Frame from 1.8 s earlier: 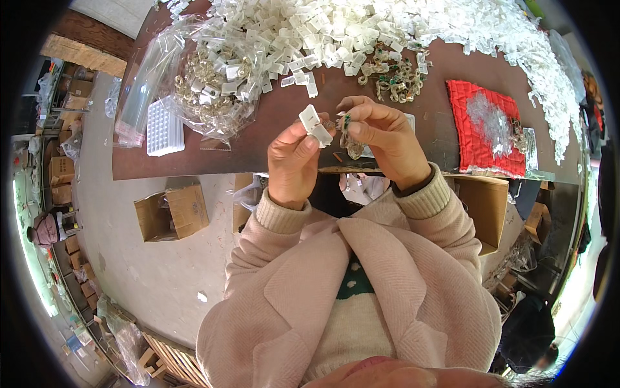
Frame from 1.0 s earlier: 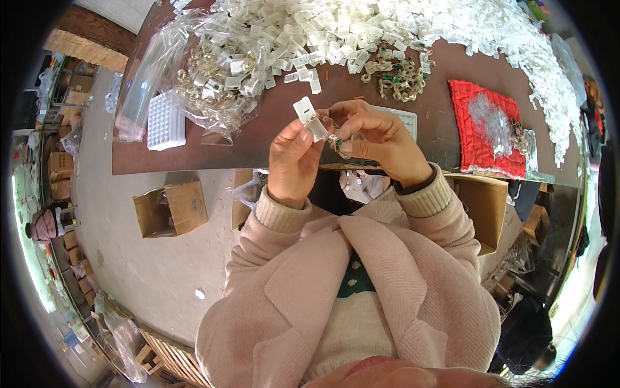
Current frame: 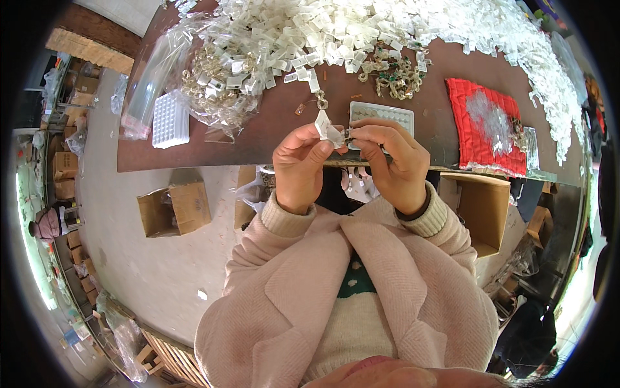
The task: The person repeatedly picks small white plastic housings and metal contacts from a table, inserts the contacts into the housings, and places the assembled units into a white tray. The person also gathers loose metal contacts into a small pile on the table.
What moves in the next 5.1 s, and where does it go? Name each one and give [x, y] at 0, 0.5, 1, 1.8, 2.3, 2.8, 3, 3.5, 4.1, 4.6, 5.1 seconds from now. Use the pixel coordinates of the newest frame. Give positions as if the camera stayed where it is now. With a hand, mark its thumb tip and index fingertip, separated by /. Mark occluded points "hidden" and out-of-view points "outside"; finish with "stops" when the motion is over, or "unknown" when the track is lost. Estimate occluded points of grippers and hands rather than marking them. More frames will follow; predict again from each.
white hinged plastic housing: [327, 130] [336, 143] [328, 133] [330, 132] [333, 146] [338, 144] [348, 141] [352, 143] [344, 141] [353, 148] [333, 139]
small LED circuit with rings: [349, 135] [350, 152] [343, 148] [349, 157] [343, 178] [351, 175] [357, 174] [358, 178] [349, 176] [346, 186] [342, 175]
left hand: [329, 147]/[324, 125] [343, 161]/[338, 140] [332, 155]/[319, 143] [326, 153]/[320, 141] [325, 159]/[325, 152] [328, 155]/[329, 145] [336, 155]/[337, 144] [338, 154]/[340, 146] [334, 154]/[335, 146] [336, 161]/[341, 153] [319, 148]/[326, 142]
right hand: [361, 140]/[358, 131] [358, 158]/[355, 145] [347, 161]/[347, 141] [345, 163]/[342, 145] [378, 143]/[378, 132] [373, 135]/[371, 129] [368, 147]/[367, 140] [368, 155]/[362, 140] [358, 157]/[352, 134] [360, 162]/[355, 132] [378, 143]/[378, 131]

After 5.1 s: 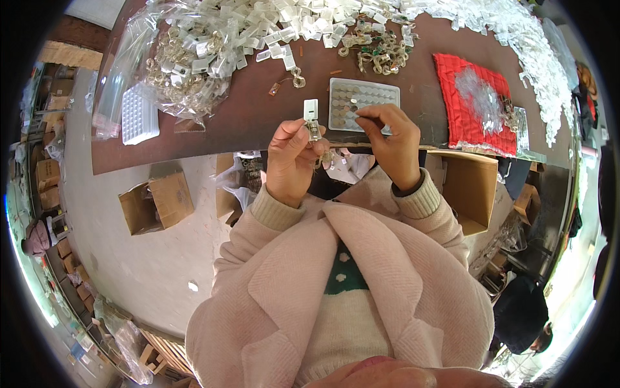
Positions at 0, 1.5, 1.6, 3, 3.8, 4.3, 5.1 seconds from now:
white hinged plastic housing: [312, 119] [333, 130] [333, 135] [344, 139] [349, 141] [361, 148] [354, 149]
small LED circuit with rings: [324, 158] [332, 170] [331, 173] [350, 163] [351, 164] [362, 170] [351, 170]
left hand: [297, 131]/[304, 123] [315, 139]/[320, 128] [317, 142]/[323, 132] [327, 134]/[341, 127] [335, 134]/[347, 129] [349, 142]/[358, 131] [341, 150]/[342, 135]
right hand: [361, 122]/[361, 110] [343, 124]/[340, 108] [339, 128]/[337, 115] [398, 131]/[400, 112] [464, 129]/[467, 122] [438, 124]/[437, 117] [370, 154]/[370, 143]

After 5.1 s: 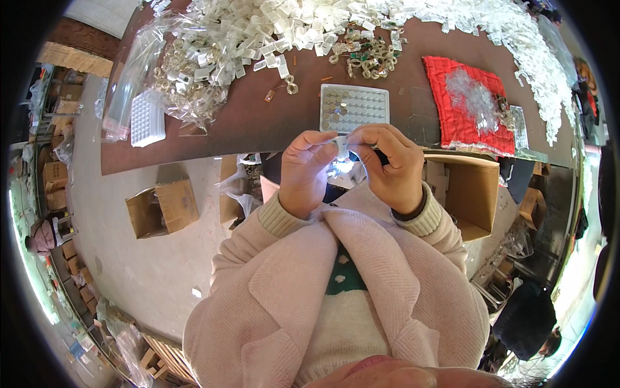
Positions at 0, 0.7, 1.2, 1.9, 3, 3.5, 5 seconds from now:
small LED circuit with rings: [291, 85] [291, 85] [291, 85] [327, 125] [350, 126] [375, 129] [356, 143]
white hinged plastic housing: [282, 67] [282, 67] [282, 67] [282, 67] [282, 67] [297, 65] [314, 126]
left hand: [329, 149]/[330, 135] [333, 151]/[332, 138] [200, 70]/[192, 57] [317, 130]/[318, 119] [308, 93]/[295, 84] [289, 77]/[284, 68] [317, 145]/[303, 136]
right hand: [357, 153]/[355, 141] [355, 147]/[352, 142] [354, 139]/[351, 121] [341, 134]/[335, 117] [360, 128]/[360, 121] [370, 129]/[370, 117] [342, 144]/[345, 136]

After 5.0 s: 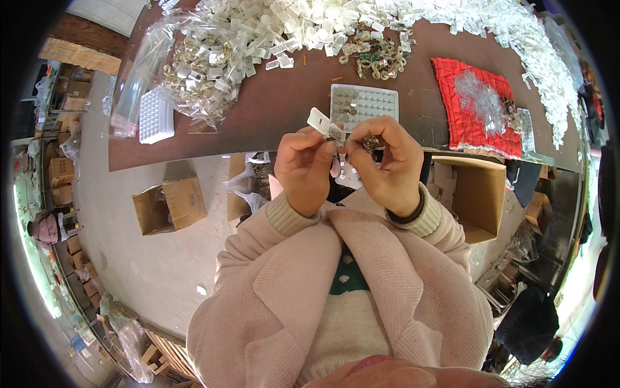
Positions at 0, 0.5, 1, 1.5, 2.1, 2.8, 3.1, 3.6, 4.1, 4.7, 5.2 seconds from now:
small LED circuit with rings: [366, 144] [339, 148] [314, 154] [317, 161] [330, 160] [333, 163] [321, 161] [330, 161] [331, 164] [335, 172] [327, 173]
white hinged plastic housing: [325, 125] [320, 121] [298, 120] [304, 127] [318, 123] [321, 119] [309, 125] [318, 122] [322, 121] [337, 136] [325, 138]
left hand: [327, 145]/[313, 135] [317, 142]/[309, 131] [296, 136]/[292, 128] [304, 142]/[299, 135] [313, 139]/[310, 131] [316, 137]/[319, 131] [307, 138]/[304, 131] [313, 137]/[312, 130] [314, 136]/[318, 129] [322, 141]/[330, 135] [310, 137]/[326, 126]
right hand: [352, 144]/[356, 136] [337, 151]/[346, 132] [372, 119]/[370, 110] [350, 122]/[346, 113] [346, 129]/[343, 120] [340, 145]/[327, 127] [350, 122]/[342, 107] [339, 129]/[334, 123] [337, 148]/[329, 133] [344, 128]/[340, 119] [335, 149]/[332, 141]

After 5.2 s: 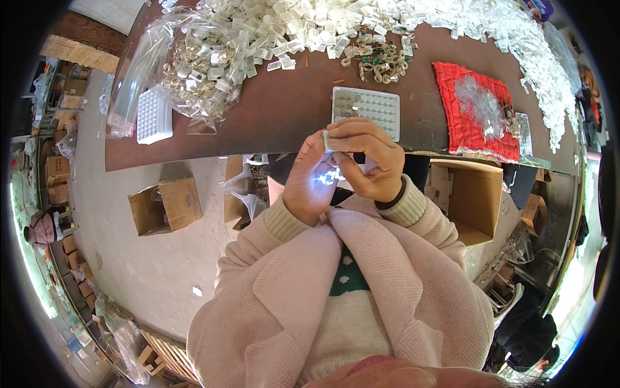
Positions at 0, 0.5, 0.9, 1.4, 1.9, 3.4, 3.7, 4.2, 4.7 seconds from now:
small LED circuit with rings: [328, 177] [344, 166] [349, 168] [339, 164] [342, 171] [344, 176] hidden hidden hidden
white hinged plastic housing: [329, 142] [337, 140] [346, 140] [338, 140] [343, 144] [350, 153] hidden hidden hidden
left hand: [312, 140]/[328, 129] [324, 138]/[337, 130] [330, 132]/[346, 140] [323, 130]/[335, 136] [327, 134]/[340, 140] [340, 150]/[339, 141] [201, 64]/[188, 50] [324, 138]/[324, 125] [350, 125]/[357, 101]
right hand: [337, 152]/[336, 145] [361, 163]/[356, 142] [464, 110]/[467, 105] [469, 119]/[469, 114] [468, 119]/[470, 117] [363, 149]/[358, 145] [382, 135]/[382, 123] [358, 79]/[365, 76] [406, 114]/[403, 107]

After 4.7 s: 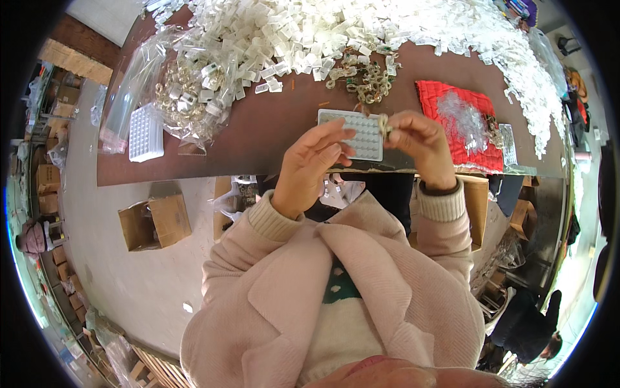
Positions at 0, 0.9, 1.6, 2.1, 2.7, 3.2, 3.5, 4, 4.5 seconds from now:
small LED circuit with rings: [385, 127] [342, 173] [342, 153] [367, 153] [365, 140] [346, 158] [342, 165] [335, 165] [341, 167]
white hinged plastic housing: hidden hidden hidden hidden [338, 157] [321, 145] [324, 152] [318, 147] [315, 143]
left hand: [334, 148]/[341, 124] [331, 181]/[330, 169] [331, 148]/[332, 142] [268, 92]/[267, 83] [313, 162]/[317, 159] [326, 167]/[318, 150] [328, 172]/[321, 156] [323, 172]/[313, 158] [318, 167]/[305, 155]
right hand: [388, 135]/[385, 128] [349, 175]/[348, 166] [359, 161]/[354, 147] [373, 158]/[372, 149] [371, 145]/[368, 133] [352, 162]/[353, 151] [349, 166]/[349, 156] [339, 175]/[336, 161] [337, 169]/[343, 160]

